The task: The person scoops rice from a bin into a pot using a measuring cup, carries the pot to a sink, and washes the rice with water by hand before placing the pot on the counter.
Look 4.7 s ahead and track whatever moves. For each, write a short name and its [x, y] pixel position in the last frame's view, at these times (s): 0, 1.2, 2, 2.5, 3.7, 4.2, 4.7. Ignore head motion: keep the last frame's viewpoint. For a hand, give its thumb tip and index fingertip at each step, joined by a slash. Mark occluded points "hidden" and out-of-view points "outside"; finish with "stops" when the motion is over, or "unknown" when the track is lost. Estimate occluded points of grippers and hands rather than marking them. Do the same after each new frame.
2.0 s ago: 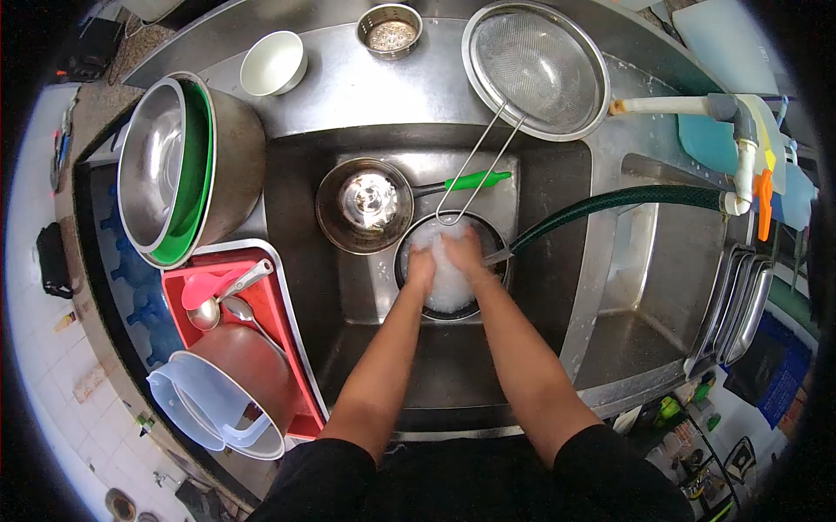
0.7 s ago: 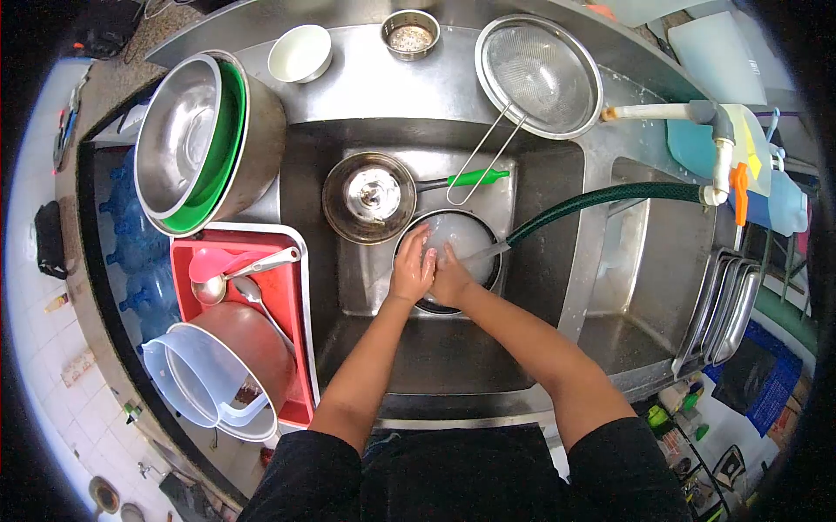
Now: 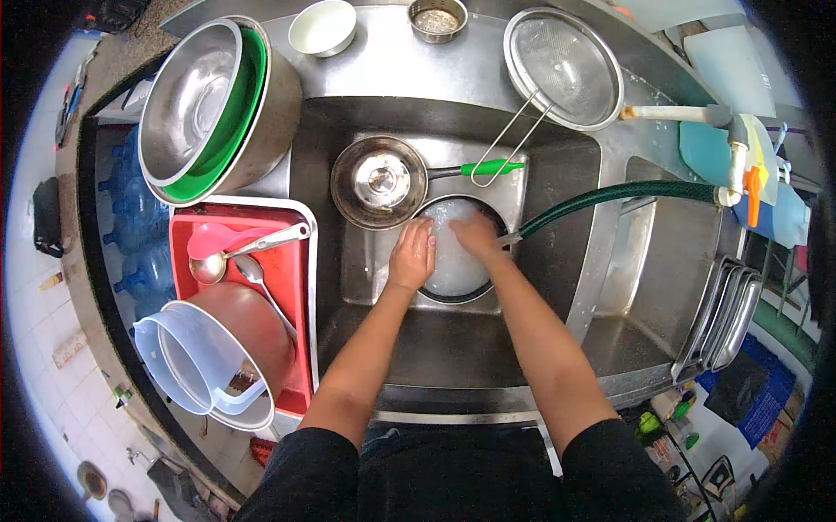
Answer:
dark metal rice pot: [456, 249] [459, 236] [457, 234] [457, 234] [447, 240] [444, 265] [447, 265]
green hose: [614, 192] [614, 192] [614, 192] [614, 190] [602, 168] stops
left hand: [431, 237]/[430, 224] [435, 231]/[431, 216] [485, 228]/[497, 232] [489, 234]/[495, 234] [406, 268]/[402, 272] [401, 281]/[394, 288] [410, 287]/[402, 294]
right hand: [450, 224]/[468, 215] [467, 261]/[468, 258] [503, 246]/[501, 228] [518, 233]/[518, 218] [522, 185]/[527, 187] stops

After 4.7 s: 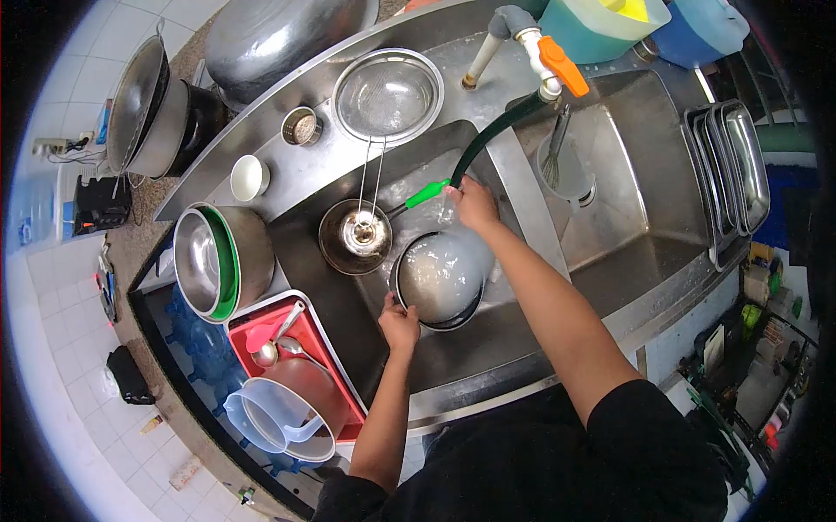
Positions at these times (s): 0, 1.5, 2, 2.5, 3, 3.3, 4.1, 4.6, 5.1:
dark metal rice pot: [438, 279] [447, 264] [445, 264] [456, 247] [457, 224] [449, 233] [451, 244] stops
left hand: [411, 310]/[408, 318] [425, 288]/[412, 297] [422, 289]/[411, 298] [433, 282]/[431, 284] [437, 267]/[436, 270] [423, 271]/[411, 260] [418, 270]/[405, 248] [416, 270]/[402, 249] [420, 270]/[414, 249]
right hand: [447, 189]/[458, 187] [448, 189]/[458, 187] [443, 192]/[452, 189] [435, 231]/[446, 216] [440, 257]/[440, 251] [451, 240]/[452, 214] [449, 272]/[441, 265] [445, 231]/[450, 211] [425, 257]/[427, 243]

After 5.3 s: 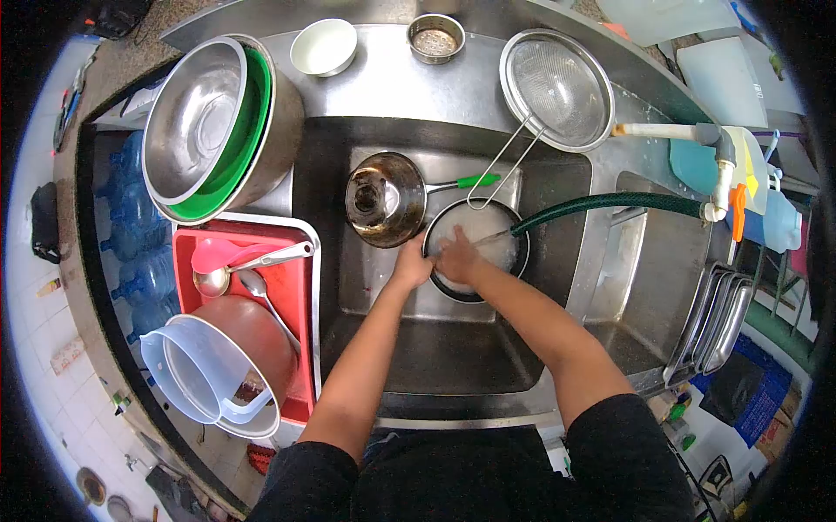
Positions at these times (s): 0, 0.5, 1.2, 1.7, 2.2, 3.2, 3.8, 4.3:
dark metal rice pot: [475, 249] [480, 248] [481, 249] [475, 254] [473, 260] [473, 250] [454, 262] [458, 333]
left hand: [433, 258]/[433, 229] [437, 266]/[427, 232] [439, 262]/[429, 229] [436, 278]/[422, 246] [430, 276]/[424, 242] [428, 256]/[421, 241] [410, 259]/[400, 258] [370, 311]/[381, 325]
right hand: [443, 269]/[444, 268] [476, 254]/[479, 234] [445, 256]/[447, 244] [461, 259]/[470, 243] [450, 232]/[468, 225] [489, 222]/[483, 222] [501, 246]/[501, 244] [525, 334]/[529, 327]

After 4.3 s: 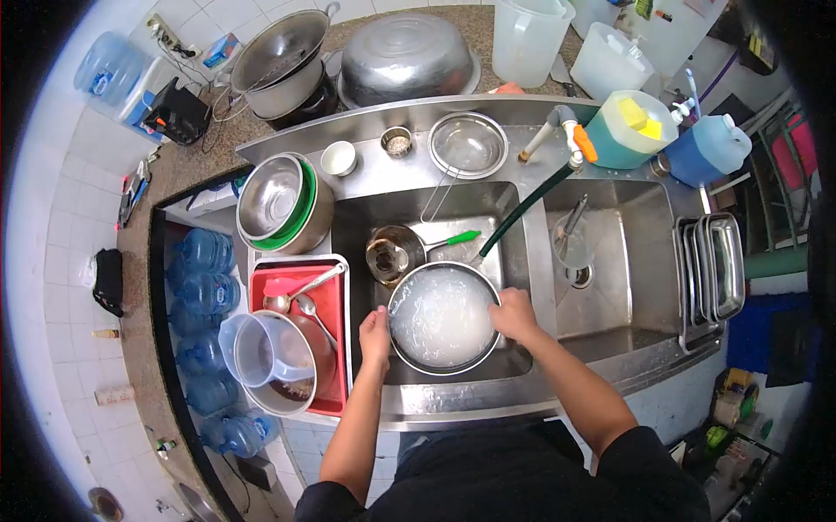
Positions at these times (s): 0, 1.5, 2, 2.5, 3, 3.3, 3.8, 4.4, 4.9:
dark metal rice pot: [444, 317] [517, 296] [533, 290] [504, 301] [411, 420] [279, 483] [210, 458] [151, 406] [144, 402]
left hand: [383, 309]/[392, 321] [438, 296]/[452, 291] [439, 307]/[437, 312] [426, 368]/[414, 346] [351, 517]/[363, 510] outside outside [140, 509]/[137, 507] [167, 481]/[167, 480]
right hand: [492, 308]/[498, 306] [580, 266]/[591, 271] [600, 265]/[610, 269] [550, 305]/[549, 303] [496, 426]/[499, 426] [375, 480]/[378, 484] [238, 467]/[237, 461] [151, 401]/[151, 401] [137, 392]/[140, 393]

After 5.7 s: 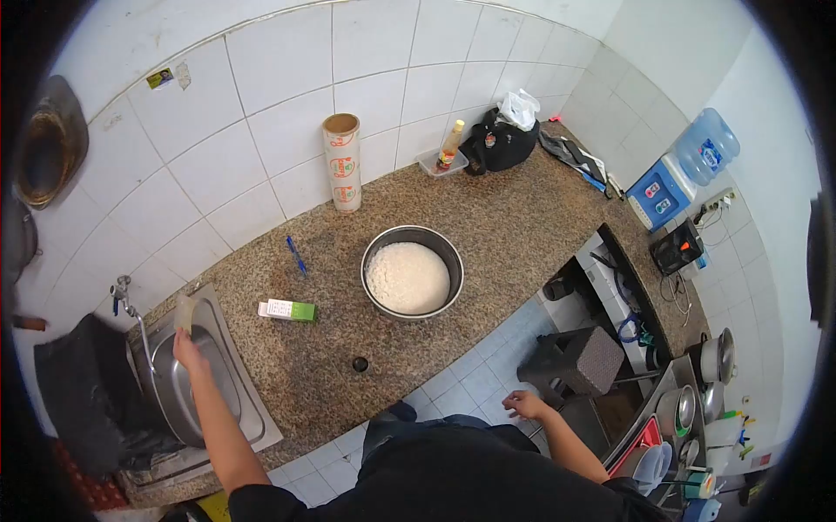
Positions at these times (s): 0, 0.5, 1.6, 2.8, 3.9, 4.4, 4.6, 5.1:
yellowish plastic wrapper: [184, 313] [250, 519] hidden hidden hidden hidden hidden hidden
left hand: [183, 330]/[182, 327] outside outside unknown
right hand: [503, 406]/[505, 405] [482, 433]/[483, 431] outside unknown

